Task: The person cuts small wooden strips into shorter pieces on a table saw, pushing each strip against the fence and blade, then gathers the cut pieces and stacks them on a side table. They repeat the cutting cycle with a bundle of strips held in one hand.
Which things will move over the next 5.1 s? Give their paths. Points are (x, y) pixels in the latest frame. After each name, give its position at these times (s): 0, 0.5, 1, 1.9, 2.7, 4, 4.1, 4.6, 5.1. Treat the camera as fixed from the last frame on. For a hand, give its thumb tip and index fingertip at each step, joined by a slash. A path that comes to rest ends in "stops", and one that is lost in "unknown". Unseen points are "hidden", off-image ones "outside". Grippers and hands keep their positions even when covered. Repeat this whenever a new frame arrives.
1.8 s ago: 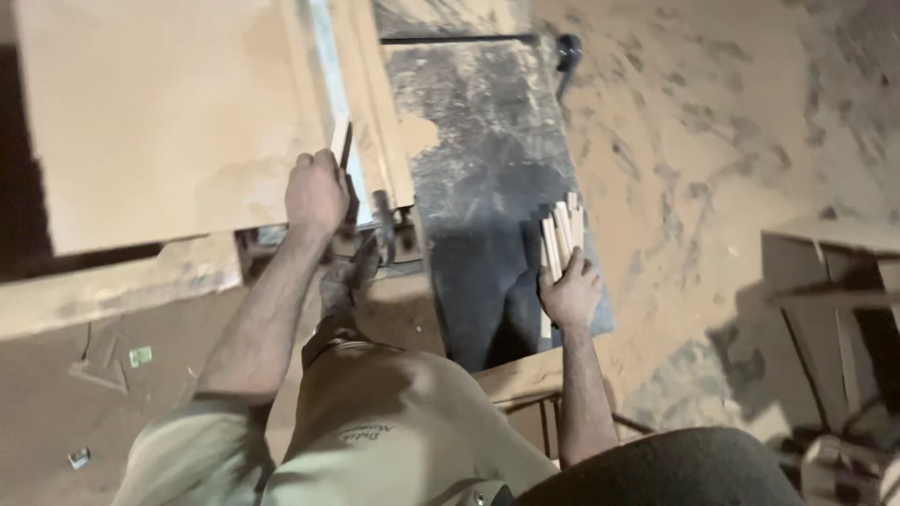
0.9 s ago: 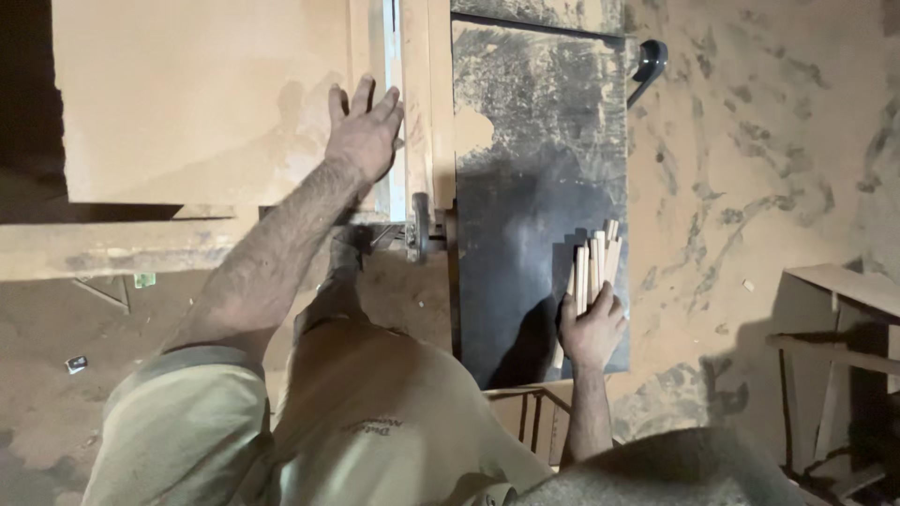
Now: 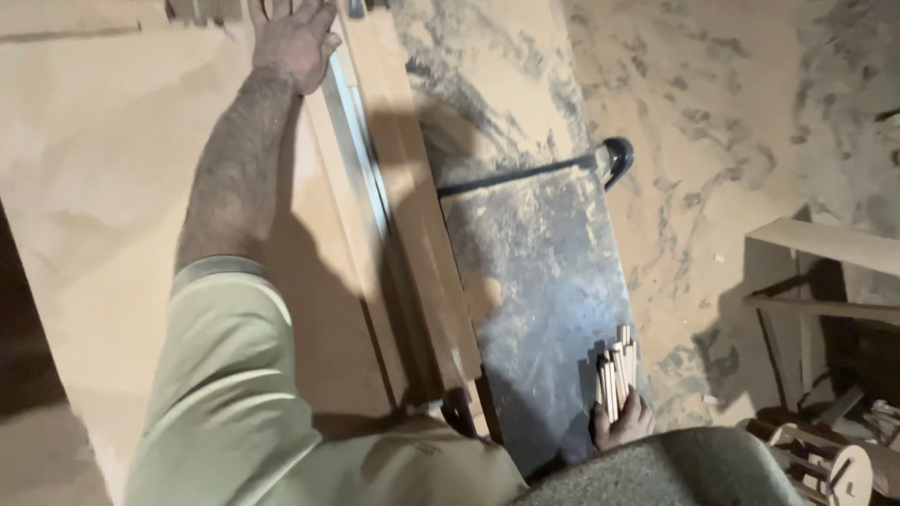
bundle of wooden strips: (617, 377) (620, 382) (607, 372) (532, 387) (573, 382) (553, 357) (554, 361) (555, 371) (557, 368)
wooden strip: hidden hidden hidden hidden (517, 416) (410, 286) (408, 277) (376, 170) hidden
right hand: (597, 399)/(635, 381) (602, 405)/(638, 387) (594, 403)/(624, 386) (497, 435)/(537, 409) (548, 429)/(583, 397) (542, 401)/(568, 370) (542, 405)/(568, 374) (543, 412)/(571, 386) (547, 408)/(580, 384)

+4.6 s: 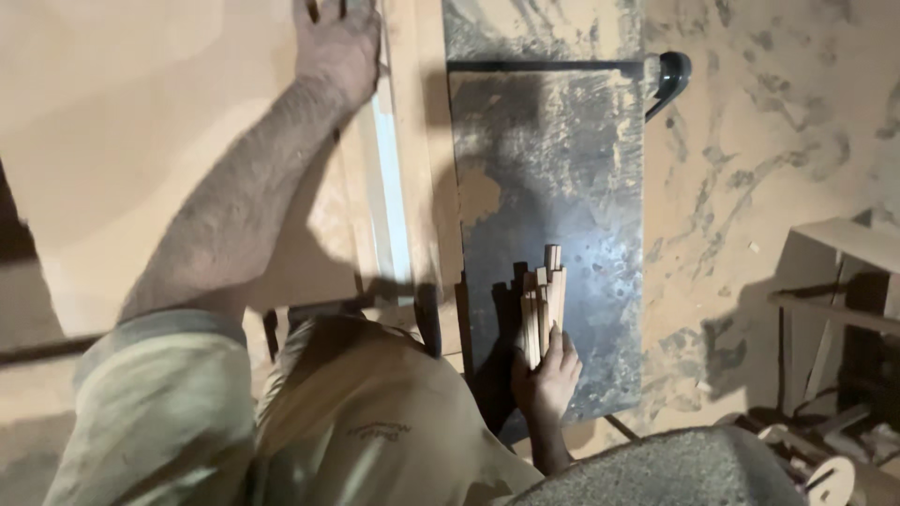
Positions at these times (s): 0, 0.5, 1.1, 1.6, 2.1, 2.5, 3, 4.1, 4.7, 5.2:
bundle of wooden strips: (543, 309) (545, 306) (594, 311) (584, 293) (579, 297) (581, 299) (577, 295) (598, 289) (587, 297) (590, 308)
wooden strip: hidden (512, 322) (541, 296) (372, 183) (393, 209) hidden hidden hidden hidden hidden
wooden strip: hidden hidden hidden hidden hidden hidden hidden hidden (391, 199) (386, 129)
left hand: (377, 65)/(370, 20) (421, 52)/(429, 42) (518, 275)/(518, 271) (369, 213)/(369, 200) (391, 229)/(389, 191) (373, 131)/(359, 122) unknown
right hand: (520, 349)/(556, 327) (525, 344)/(566, 326) (572, 341)/(615, 329) (559, 326)/(597, 311) (560, 333)/(599, 315) (563, 338)/(598, 322) (557, 334)/(596, 318) (575, 320)/(610, 308) (570, 332)/(610, 315) (575, 347)/(611, 330)

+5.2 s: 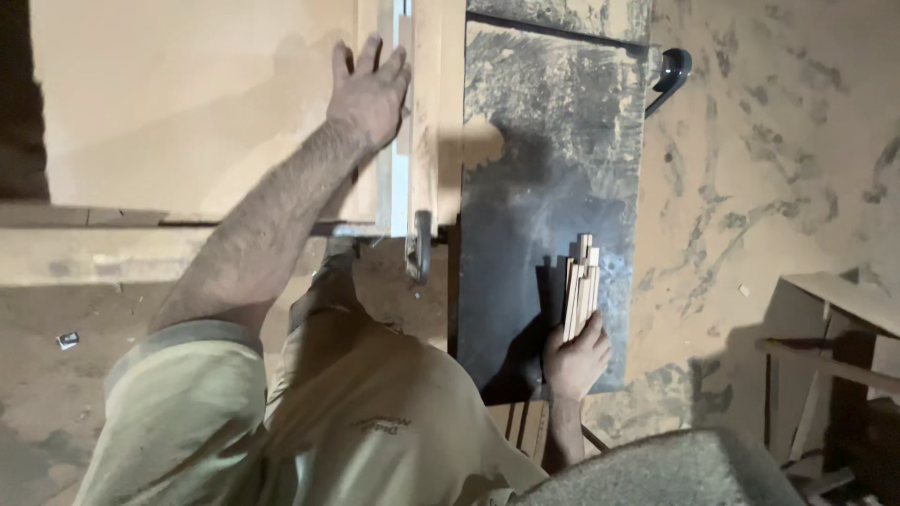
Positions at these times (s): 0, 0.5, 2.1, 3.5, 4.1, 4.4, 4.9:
bundle of wooden strips: (581, 290) (582, 302) (570, 291) (582, 266) (585, 276) stops
wooden strip: (405, 84) (406, 21) hidden hidden hidden hidden hidden
wooden strip: hidden hidden hidden (396, 149) (402, 112) (400, 27) hidden
left hand: (403, 116)/(403, 67) (405, 47)/outside outside (397, 168)/(395, 153) (390, 126)/(395, 86) (390, 37)/(392, 9) outside
right hand: (562, 327)/(600, 312) (561, 334)/(601, 323) (550, 319)/(586, 314) (558, 296)/(598, 283) (561, 308)/(601, 298) (558, 320)/(598, 309) (553, 310)/(587, 307)

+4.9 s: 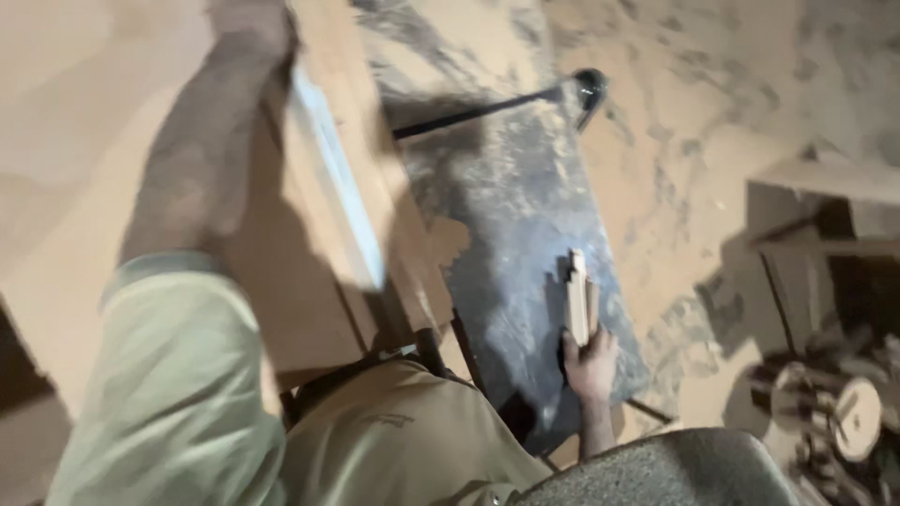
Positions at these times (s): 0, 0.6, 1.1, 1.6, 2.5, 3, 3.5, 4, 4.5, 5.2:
bundle of wooden strips: (579, 299) (585, 295) (598, 305) (597, 292) (571, 285) (558, 269) (569, 282) (582, 280) (571, 272) (506, 275)
wooden strip: hidden (560, 319) (562, 305) (374, 252) (361, 193) (321, 85) hidden hidden hidden hidden
wooden strip: hidden hidden hidden hidden hidden hidden (543, 309) (533, 291) (528, 334) (376, 270)
left hand: (277, 5)/(282, 18) (533, 288)/(534, 282) (522, 314)/(532, 301) (374, 244)/(358, 241) (354, 199)/(348, 168) (315, 88)/(304, 55) (384, 87)/(378, 69) (534, 324)/(531, 318) (518, 345)/(526, 339) (364, 239)/(368, 245)
right hand: (565, 334)/(593, 321) (572, 323)/(604, 302) (587, 333)/(612, 316) (583, 321)/(615, 301) (567, 320)/(592, 299) (550, 306)/(580, 285) (561, 321)/(584, 299) (572, 307)/(596, 286) (535, 299)/(582, 269) (510, 305)/(536, 269)

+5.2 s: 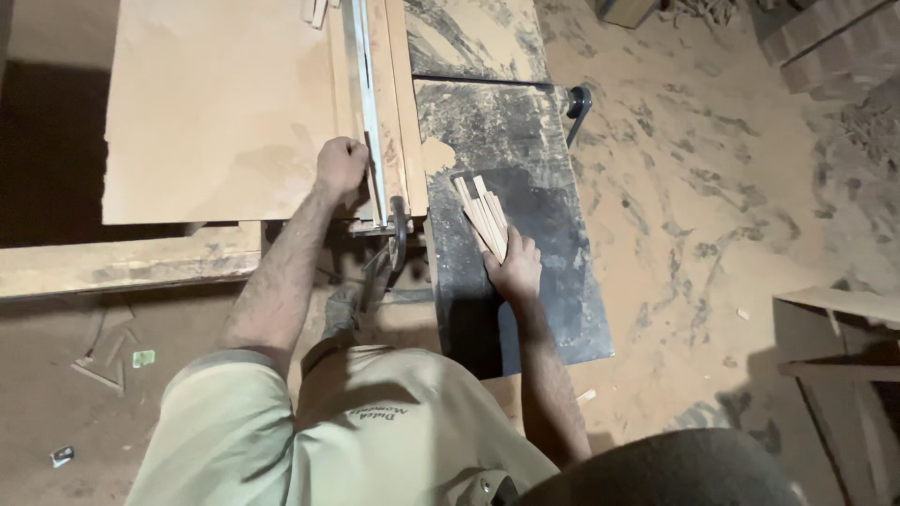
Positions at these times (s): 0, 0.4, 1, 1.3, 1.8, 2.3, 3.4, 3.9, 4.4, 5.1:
bundle of wooden strips: (484, 219) (484, 220) (486, 219) (488, 220) (490, 232) (484, 244) (493, 262) (496, 257) (517, 251) (544, 273)
wooden strip: (371, 180) (375, 184) (383, 177) (383, 173) (379, 147) (373, 115) hidden hidden hidden hidden
wooden strip: hidden hidden hidden hidden hidden hidden hidden hidden (478, 259) (501, 220)
left hand: (366, 140)/(369, 152) (369, 145)/(372, 150) (382, 177)/(374, 169) (385, 212)/(379, 159) (379, 169)/(374, 116) (371, 133)/(364, 90) (314, 51)/(316, 13) (330, 26)/outside (337, 29)/(345, 4) (474, 213)/(482, 212)
right hand: (484, 251)/(512, 218) (486, 251)/(510, 224) (491, 254)/(513, 225) (494, 258)/(516, 227) (496, 270)/(513, 248) (490, 275)/(510, 255) (496, 292)/(519, 268) (496, 285)/(523, 263) (517, 274)/(540, 262) (533, 305)/(557, 290)

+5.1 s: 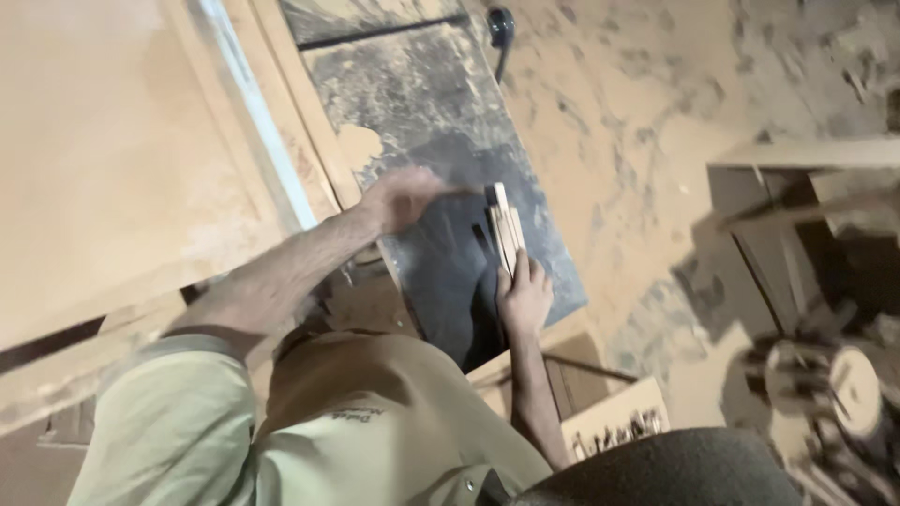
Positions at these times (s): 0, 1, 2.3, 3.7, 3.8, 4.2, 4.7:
bundle of wooden strips: (505, 233) (500, 229) (487, 223) (494, 230) (494, 224) (488, 228) (462, 209)
wooden strip: (447, 190) (303, 188) hidden hidden hidden hidden hidden
wooden strip: hidden hidden hidden (465, 244) (466, 243) (443, 224) (295, 180)
left hand: (416, 189)/(425, 185) (311, 204)/(291, 163) outside (460, 261)/(448, 228) (477, 265)/(460, 232) (443, 246)/(439, 226) (298, 202)/(293, 179)
right hand: (501, 269)/(522, 248) (504, 267)/(519, 247) (492, 237)/(508, 218) (497, 259)/(515, 235) (494, 256)/(514, 232) (493, 264)/(507, 243) (475, 252)/(484, 231)

